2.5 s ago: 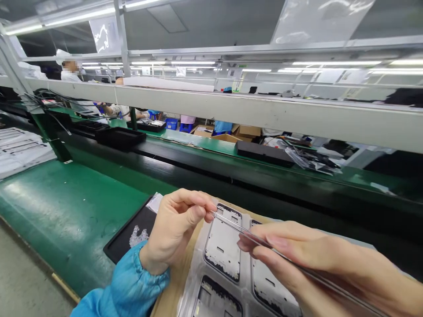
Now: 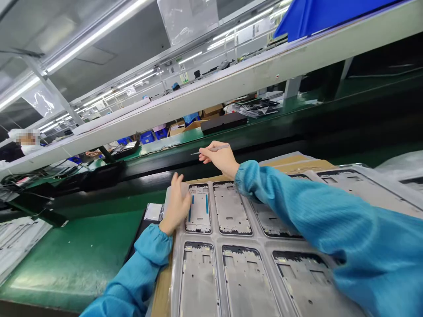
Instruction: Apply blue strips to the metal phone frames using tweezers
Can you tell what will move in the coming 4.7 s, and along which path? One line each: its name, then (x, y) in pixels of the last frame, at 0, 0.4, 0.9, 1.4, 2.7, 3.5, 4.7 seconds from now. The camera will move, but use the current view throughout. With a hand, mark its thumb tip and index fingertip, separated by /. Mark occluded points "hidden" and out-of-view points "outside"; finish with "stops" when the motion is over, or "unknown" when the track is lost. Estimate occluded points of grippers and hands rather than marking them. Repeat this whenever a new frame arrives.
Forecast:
metal tweezers: (208, 151) (213, 173) (211, 177) (211, 177) (216, 170) (214, 170) (199, 193)
left hand: (190, 186)/(187, 176) (195, 192)/(192, 185) (195, 195)/(195, 186) (196, 196)/(195, 187) (153, 234)/(151, 235) (152, 235)/(151, 238) (162, 211)/(149, 200)
right hand: (199, 148)/(203, 152) (198, 178)/(205, 180) (199, 180)/(207, 182) (199, 181)/(207, 184) (207, 170)/(211, 173) (205, 169)/(209, 174) (183, 202)/(187, 205)

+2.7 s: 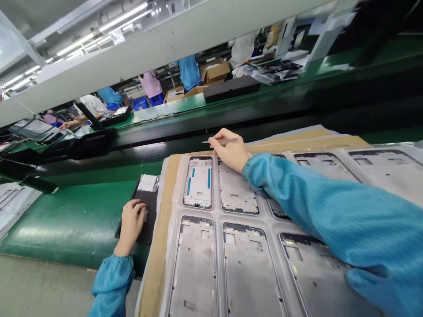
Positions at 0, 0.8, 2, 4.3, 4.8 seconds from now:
metal tweezers: (221, 141) (219, 141) (206, 168) (272, 133) (275, 133)
left hand: (145, 204)/(144, 205) (145, 205)/(144, 207) (156, 187)/(136, 176) (239, 191)/(293, 195) unknown
right hand: (210, 140)/(215, 144) (208, 140)/(212, 145) (183, 178)/(189, 182) (273, 121)/(268, 138) (279, 128)/(276, 139)

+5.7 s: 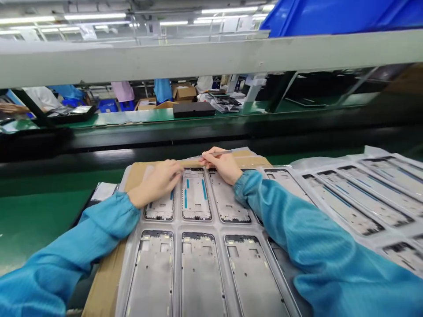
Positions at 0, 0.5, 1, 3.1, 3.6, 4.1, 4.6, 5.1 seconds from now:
metal tweezers: (217, 155) (212, 164) (213, 164) (218, 158) (209, 158) (209, 157) (203, 162) (203, 160)
left hand: (179, 177)/(185, 177) (189, 185)/(189, 173) (188, 185)/(189, 173) unknown
right hand: (201, 152)/(206, 159) (197, 165)/(204, 170) (195, 165)/(203, 170) (211, 159)/(211, 164) (203, 154)/(205, 160) (199, 155)/(202, 157) (192, 161)/(197, 161) (192, 161)/(197, 161)

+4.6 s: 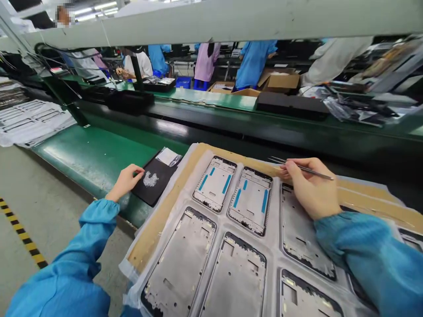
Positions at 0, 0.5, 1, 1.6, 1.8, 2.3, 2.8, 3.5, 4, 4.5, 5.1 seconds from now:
metal tweezers: (301, 168) (302, 166) (302, 166) (333, 161) (411, 192) (375, 255) (376, 254) (347, 228) (344, 224) (343, 220) (399, 196)
left hand: (145, 170)/(143, 170) (152, 170)/(149, 169) (154, 166)/(149, 166) (216, 150)/(211, 147) (299, 186)/(281, 181) (293, 195)/(278, 196) (294, 200)/(278, 200) (264, 188)/(256, 180) unknown
right hand: (284, 161)/(288, 164) (283, 160)/(287, 164) (289, 160)/(290, 164) (308, 151)/(312, 154) (358, 173)/(363, 173) (320, 226)/(329, 228) (320, 224)/(329, 227) (327, 225)/(340, 229) (321, 226)/(339, 226) (321, 217)/(332, 223) (378, 176)/(370, 185)

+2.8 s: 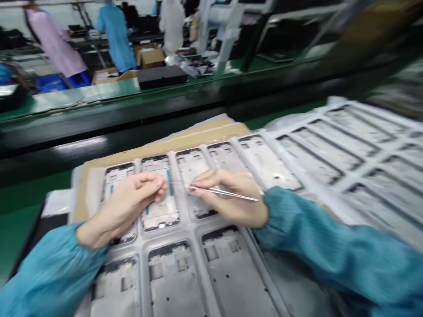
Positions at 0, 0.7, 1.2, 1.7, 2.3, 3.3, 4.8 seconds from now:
metal tweezers: (221, 192) (203, 185) (199, 184) (200, 179) (219, 132) (225, 126) (217, 143)
metal phone frame: (196, 179) (196, 179) (196, 179) (196, 179) (196, 179) hidden (201, 187)
left hand: (170, 185)/(165, 189) (156, 181)/(152, 175) unknown
right hand: (193, 192)/(195, 193) (192, 194)/(200, 190) (189, 201)/(199, 188) (188, 189)/(197, 186) (205, 126)/(209, 131) (210, 124)/(212, 129) (200, 148)/(206, 150)

